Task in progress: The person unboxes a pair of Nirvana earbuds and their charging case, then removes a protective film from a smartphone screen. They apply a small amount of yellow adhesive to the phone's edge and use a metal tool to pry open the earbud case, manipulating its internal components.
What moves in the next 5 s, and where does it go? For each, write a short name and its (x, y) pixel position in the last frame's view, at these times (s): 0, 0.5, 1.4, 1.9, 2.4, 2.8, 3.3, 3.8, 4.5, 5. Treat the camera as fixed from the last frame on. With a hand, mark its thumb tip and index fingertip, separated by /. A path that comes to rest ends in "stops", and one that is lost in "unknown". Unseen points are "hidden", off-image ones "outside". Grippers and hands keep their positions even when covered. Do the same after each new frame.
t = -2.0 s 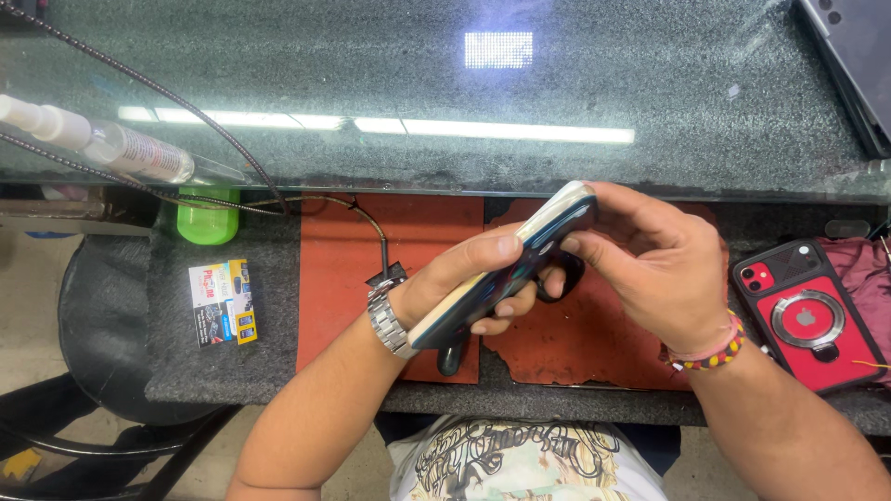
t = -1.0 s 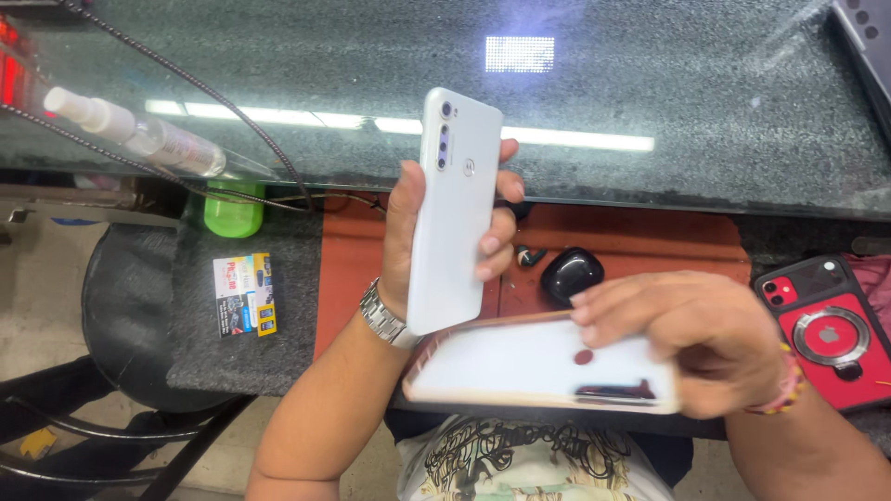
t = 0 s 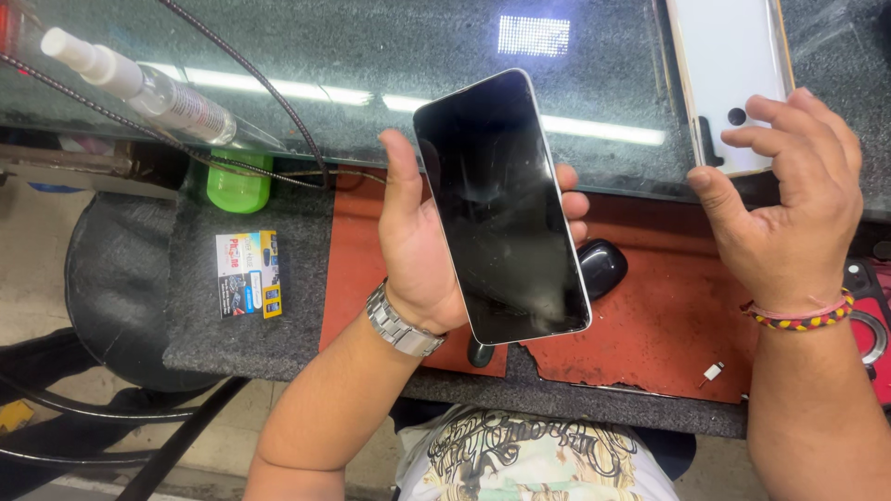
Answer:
white smartphone: (503, 207) (506, 212) (526, 233) (529, 223) (524, 218) (523, 217) (539, 227) (549, 241) (542, 233) (516, 222)
phone case with yellowed edges: (731, 63) (739, 96) stops
left hand: (383, 142)/(521, 153) (392, 135)/(536, 154) (410, 172)/(562, 183) (409, 159)/(563, 175) (403, 153)/(558, 180) (405, 150)/(557, 176) (419, 161)/(569, 185) (438, 173)/(578, 204) (423, 157)/(570, 172) (396, 149)/(561, 157)
right hand: (701, 187)/(740, 159) (711, 195)/(740, 167) (706, 194)/(734, 165) (624, 343)/(631, 263) (598, 452)/(563, 340) (608, 459)/(558, 335) (622, 435)/(569, 317) (637, 341)/(645, 213) (568, 373)/(669, 270) (555, 374)/(669, 301)

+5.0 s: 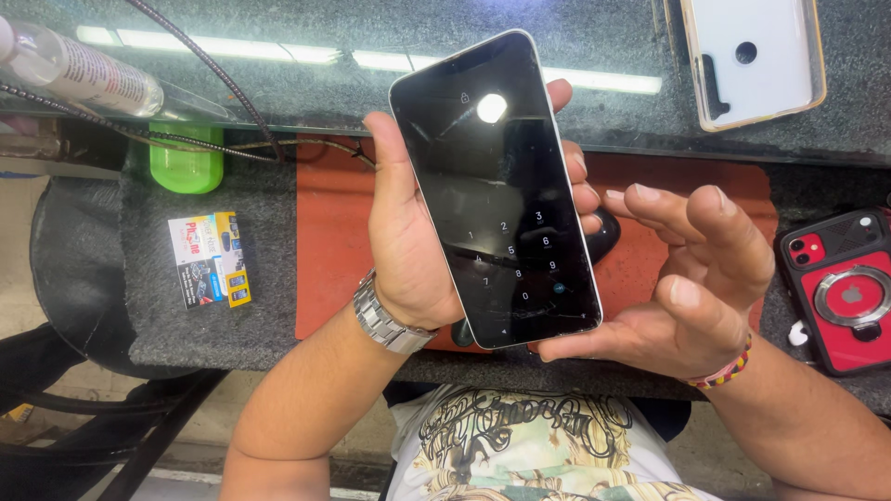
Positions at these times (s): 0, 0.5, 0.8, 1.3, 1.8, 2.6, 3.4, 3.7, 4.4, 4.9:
white smartphone: (497, 191) (492, 189) (491, 186) (489, 185) (498, 187) (502, 262) (538, 274) (547, 260) (563, 263) (561, 258)
left hand: (358, 114)/(545, 113) (354, 115)/(541, 106) (358, 112)/(535, 106) (332, 154)/(528, 126) (352, 141)/(541, 155) (535, 163)/(606, 276) (547, 206)/(587, 223) (547, 211)/(579, 192) (499, 178)/(586, 184) (554, 238)/(587, 170)
right hand: (545, 349)/(666, 277) (538, 345)/(641, 275) (540, 338)/(602, 274) (539, 332)/(595, 280) (530, 341)/(612, 263) (593, 240)/(637, 147) (638, 220)/(712, 208) (634, 220)/(707, 183) (657, 219)/(657, 207) (654, 203)/(650, 194)

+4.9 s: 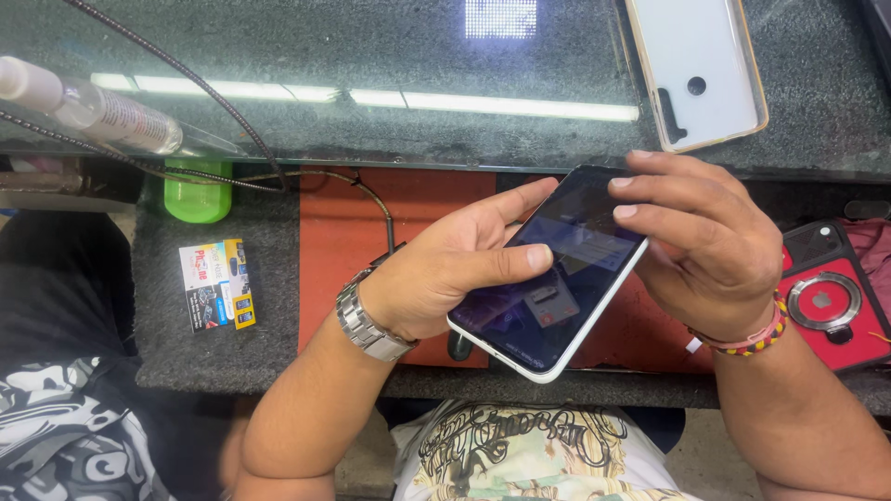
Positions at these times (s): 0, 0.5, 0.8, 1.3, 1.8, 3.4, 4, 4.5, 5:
white smartphone: (548, 273) (565, 233) (484, 128) (499, 164) (485, 183) (445, 129) (429, 45) (576, 129) (616, 223)
left hand: (539, 252)/(569, 191) (538, 244)/(557, 151) (492, 183)/(460, 96) (511, 206)/(462, 129) (523, 219)/(522, 163) (439, 157)/(453, 117) (460, 134)/(460, 110) (495, 209)/(529, 173) (483, 235)/(549, 234)
right hand: (631, 219)/(624, 210) (624, 210)/(678, 180) (597, 222)/(649, 222) (544, 278)/(594, 311) (548, 273)/(599, 308) unknown

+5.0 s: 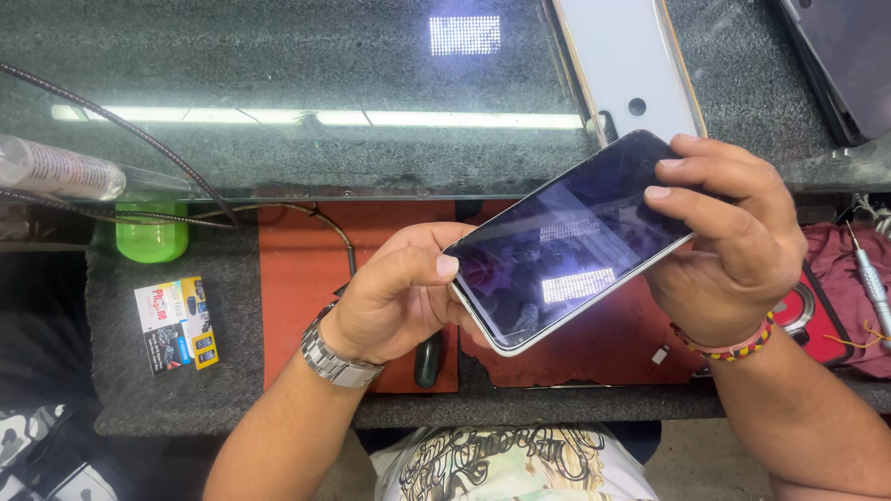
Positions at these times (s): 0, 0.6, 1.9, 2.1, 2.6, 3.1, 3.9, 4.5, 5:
white smartphone: (574, 242) (519, 321) (516, 300) (524, 295) (542, 322) (539, 313) (532, 315) (525, 308) (516, 289)
left hand: (444, 261)/(511, 255) (521, 325)/(552, 278) (524, 275)/(536, 268) (529, 268)/(543, 262) (540, 312)/(567, 310) (561, 326)/(559, 279) (532, 312)/(578, 300) (517, 306)/(570, 309) (526, 306)/(568, 245)
right hand: (603, 224)/(654, 197) (575, 294)/(664, 290) (568, 301)/(589, 306) (538, 404)/(534, 384) (589, 296)/(674, 291) (587, 265)/(631, 277) (599, 283)/(653, 241) (588, 267)/(640, 235) (579, 289)/(625, 226)

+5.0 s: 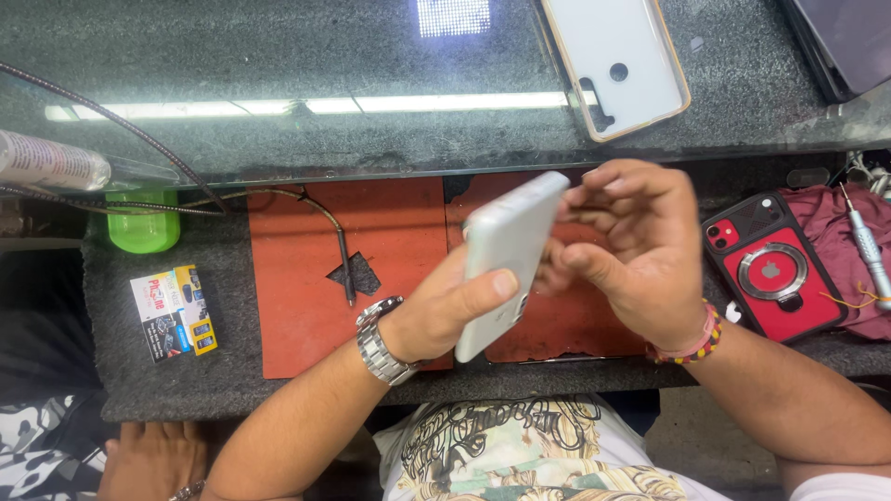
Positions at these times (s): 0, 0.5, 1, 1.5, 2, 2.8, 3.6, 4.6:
white smartphone: (505, 264) (511, 277) (521, 303) (518, 296) (512, 294) (519, 281) (528, 311) (504, 290)
left hand: (513, 278)/(558, 219) (439, 239)/(518, 192) (529, 270)/(554, 246) (533, 265)/(548, 242) (528, 259)/(540, 248) (528, 243)/(547, 241) (553, 289)/(562, 266) (517, 265)/(555, 297)
right hand: (570, 262)/(614, 197) (595, 253)/(582, 228) (563, 272)/(643, 265) (563, 255)/(630, 261) (559, 264)/(605, 284) (530, 360)/(575, 368) (586, 289)/(617, 297) (562, 268)/(621, 224)

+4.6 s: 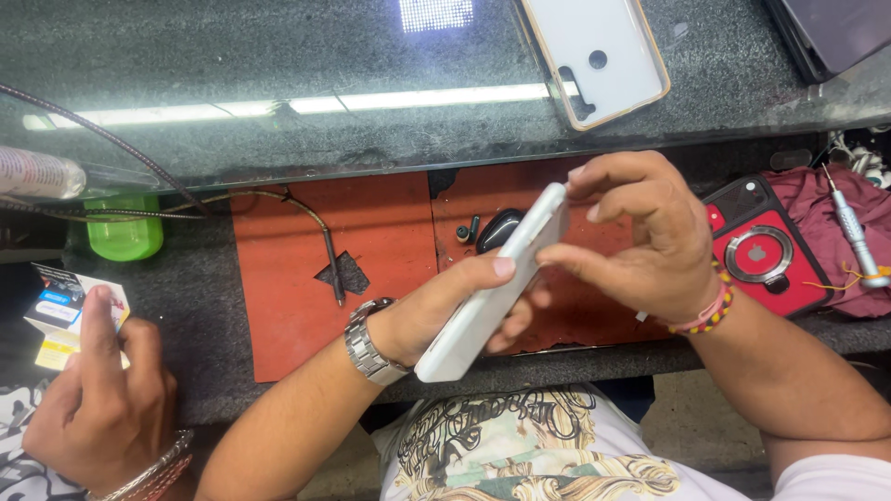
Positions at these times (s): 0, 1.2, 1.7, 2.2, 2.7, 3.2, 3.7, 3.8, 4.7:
white smartphone: (494, 284) (510, 286) (518, 292) (523, 300) (512, 286) (474, 256) (524, 208) (543, 240) (537, 362)
left hand: (506, 258)/(546, 289) (498, 234)/(560, 275) (511, 243)/(567, 283) (519, 252)/(574, 290) (499, 235)/(562, 261) (405, 211)/(510, 208) (337, 193)/(502, 225) (425, 224)/(534, 258) (486, 429)/(538, 291)
right hand: (552, 259)/(607, 213) (545, 276)/(568, 202) (555, 284)/(590, 211) (563, 295)/(595, 222) (559, 278)/(583, 199) (534, 279)/(551, 195) (618, 195)/(626, 130) (630, 206)/(641, 143) (600, 372)/(675, 326)

